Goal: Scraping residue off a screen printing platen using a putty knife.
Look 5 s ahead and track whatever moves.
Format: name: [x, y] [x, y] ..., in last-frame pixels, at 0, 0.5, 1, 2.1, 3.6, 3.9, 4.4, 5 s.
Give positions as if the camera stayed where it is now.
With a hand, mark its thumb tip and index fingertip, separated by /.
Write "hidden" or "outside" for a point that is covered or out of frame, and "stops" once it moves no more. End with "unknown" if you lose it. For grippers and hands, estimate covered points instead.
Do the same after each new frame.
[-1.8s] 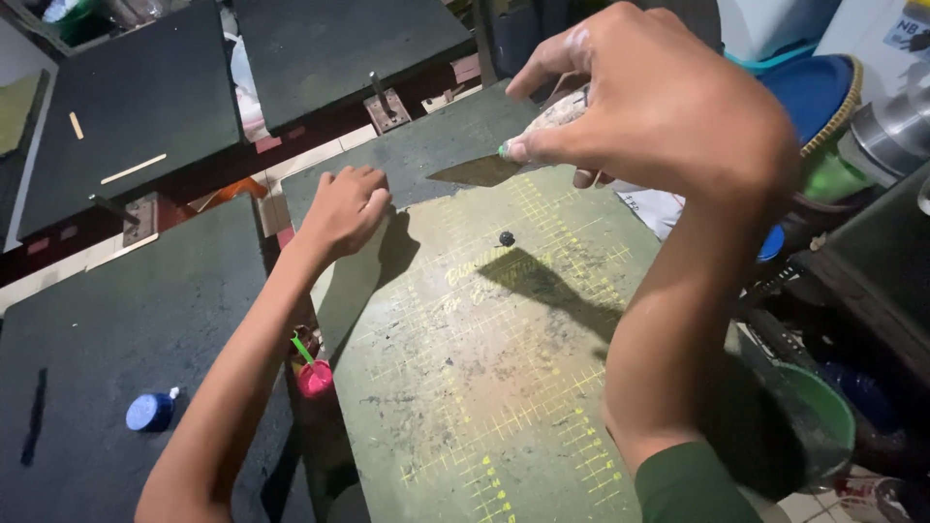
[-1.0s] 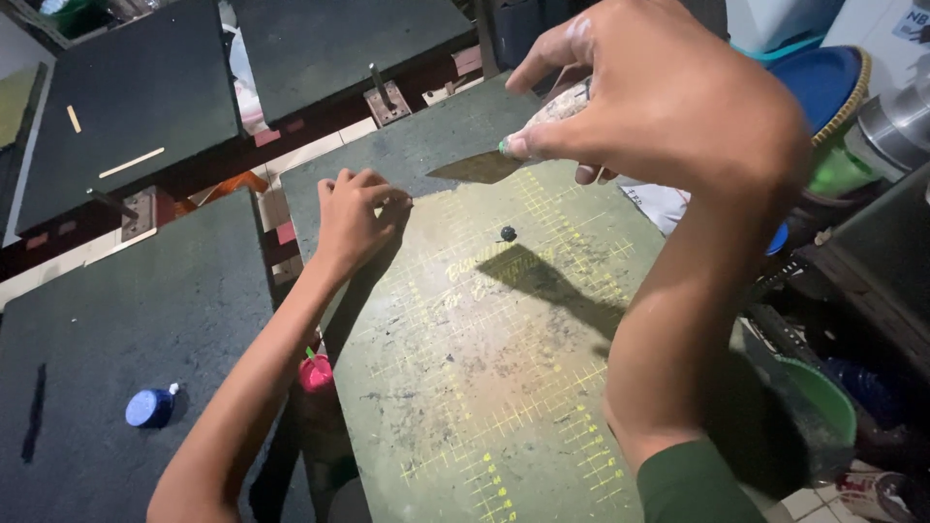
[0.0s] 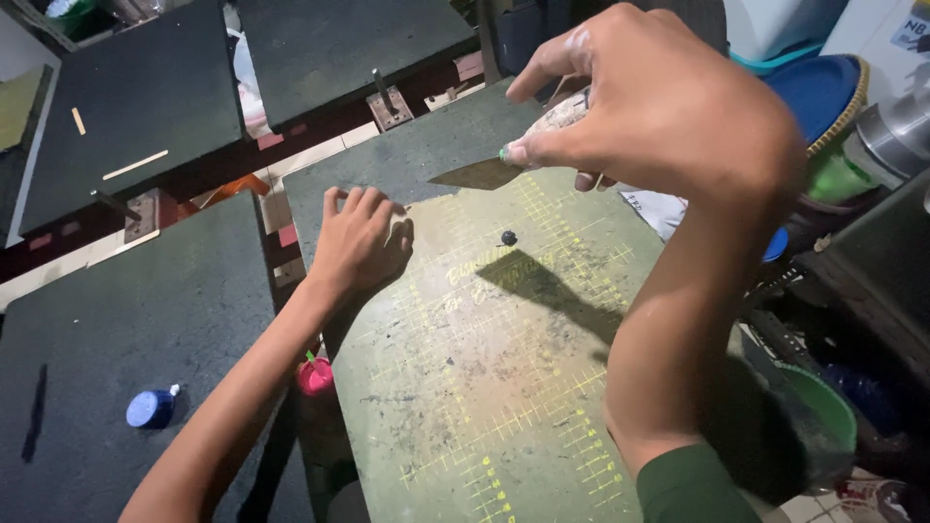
left hand: [406, 231]/[398, 209] [408, 233]/[412, 203] [406, 238]/[403, 210] [408, 231]/[412, 218] [405, 226]/[403, 216] [406, 222]/[403, 202] [453, 230]/[449, 213] [506, 238]/[502, 224]
right hand: [510, 151]/[513, 107] [514, 152]/[518, 104] [514, 152]/[516, 104] [507, 163]/[515, 119] [505, 159]/[506, 120] [502, 165]/[490, 119] [505, 158]/[493, 113] [519, 155]/[519, 103]

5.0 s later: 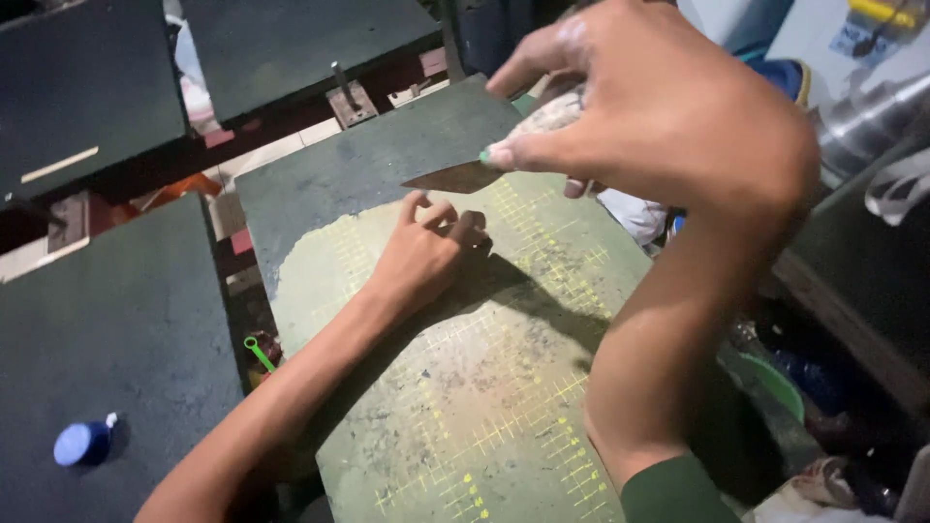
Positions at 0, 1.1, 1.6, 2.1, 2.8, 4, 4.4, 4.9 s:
putty knife with paint-crusted handle: [493, 155] [393, 180] [360, 236] [335, 227] [333, 227] [328, 234] stops
left hand: [479, 239]/[475, 225] [464, 277]/[478, 229] [226, 215]/[238, 225] [224, 231]/[207, 212] [251, 233]/[238, 213] [264, 232]/[254, 214] stops
right hand: [498, 155]/[495, 98] [390, 178]/[384, 143] [352, 228]/[343, 187] [340, 212]/[348, 205] [352, 220]/[364, 218] [349, 220]/[367, 228] [349, 234]/[369, 237] [350, 236]/[366, 235]

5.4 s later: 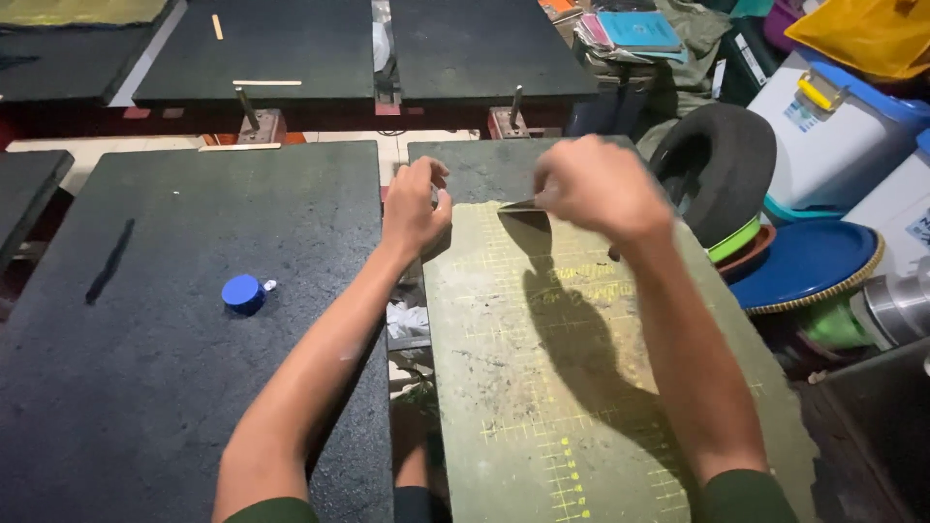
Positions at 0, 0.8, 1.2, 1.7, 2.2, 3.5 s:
putty knife with paint-crusted handle: [532, 205] [695, 128] [705, 137] [725, 139] [719, 150] [703, 158]
left hand: [442, 193]/[447, 179] [496, 193]/[492, 196] [500, 199]/[493, 195] [500, 200]/[483, 193] [490, 184]/[486, 199] [492, 207]/[481, 205]
right hand: [550, 200]/[548, 198] [702, 121]/[703, 109] [709, 131]/[713, 114] [733, 134]/[734, 114] [725, 144]/[726, 122] [706, 154]/[704, 128]

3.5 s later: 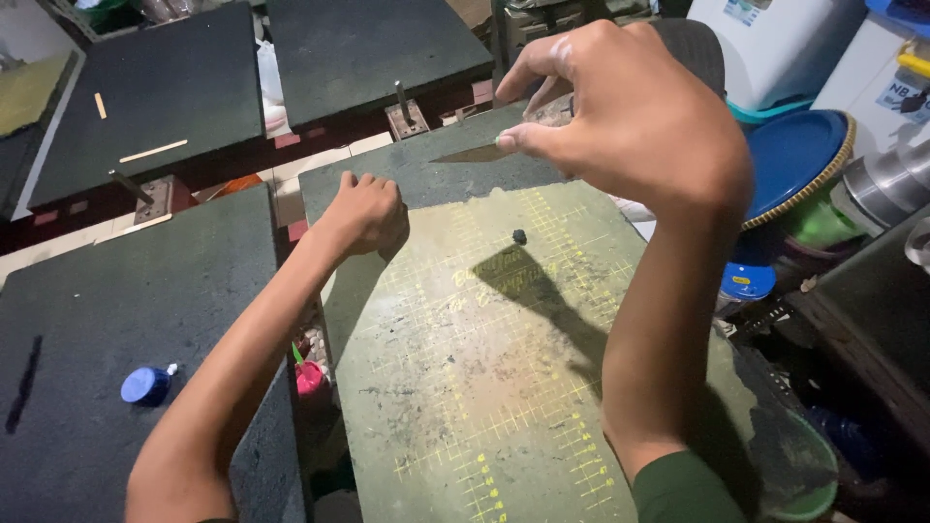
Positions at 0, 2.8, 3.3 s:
putty knife with paint-crusted handle: [506, 142] [505, 173] [500, 175]
left hand: [394, 218]/[380, 219] [518, 251]/[506, 262] [518, 231]/[510, 244]
right hand: [502, 139]/[498, 108] [503, 162]/[500, 124] [501, 164]/[493, 126]

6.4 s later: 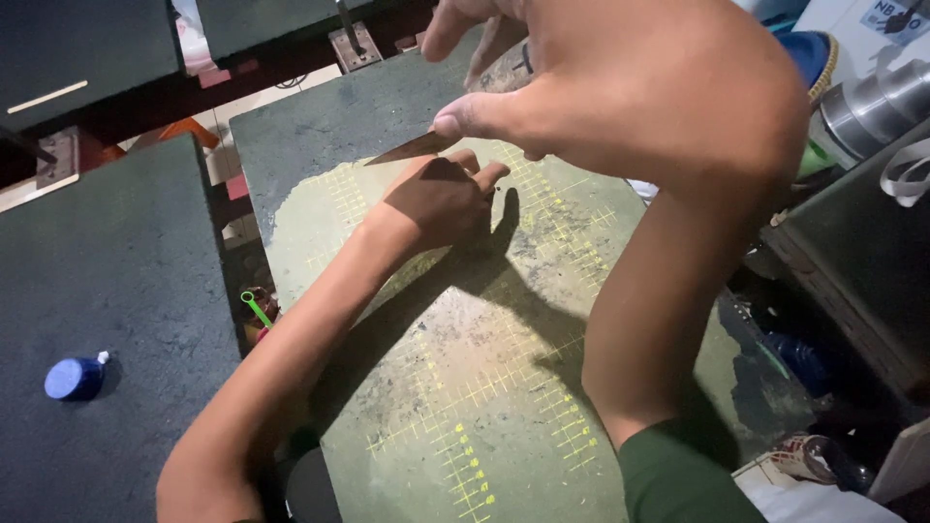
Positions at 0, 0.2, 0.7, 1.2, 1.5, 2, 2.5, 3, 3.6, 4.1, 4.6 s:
putty knife with paint-crusted handle: [448, 131] [447, 143] [453, 47] outside [577, 163] [572, 150] [548, 179] stops
left hand: [489, 200]/[494, 173] [485, 192]/[497, 165] [492, 203]/[482, 186] [490, 200]/[495, 187] [489, 196]/[503, 185] [490, 188]/[491, 179] [443, 188]/[448, 178] [443, 208]/[446, 194] [452, 210]/[454, 204] [454, 211]/[457, 204] [452, 228]/[460, 212]

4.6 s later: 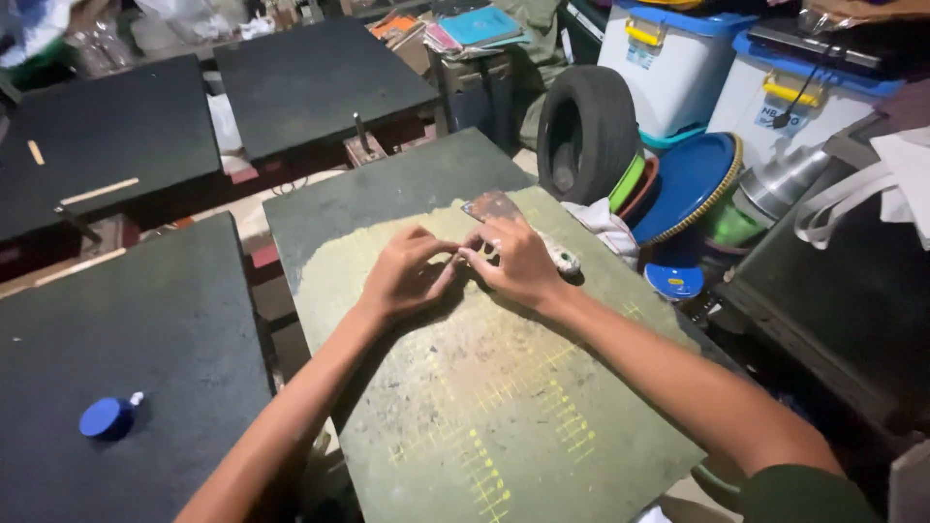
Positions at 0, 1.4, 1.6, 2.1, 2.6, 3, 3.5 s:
small black ball of residue: [459, 254] [453, 246] [453, 250] [457, 254] [457, 252] [458, 243] [444, 209]
left hand: [451, 271]/[458, 256] [448, 243]/[452, 240] [451, 248]/[455, 245] [454, 253]/[458, 243] [451, 261]/[448, 242] [444, 234]/[444, 231] [337, 206]/[353, 207]
right hand: [464, 252]/[466, 248] [457, 261]/[453, 241] [460, 259]/[457, 245] [460, 262]/[464, 249] [462, 262]/[462, 247] [459, 253]/[455, 240] [443, 217]/[443, 212]

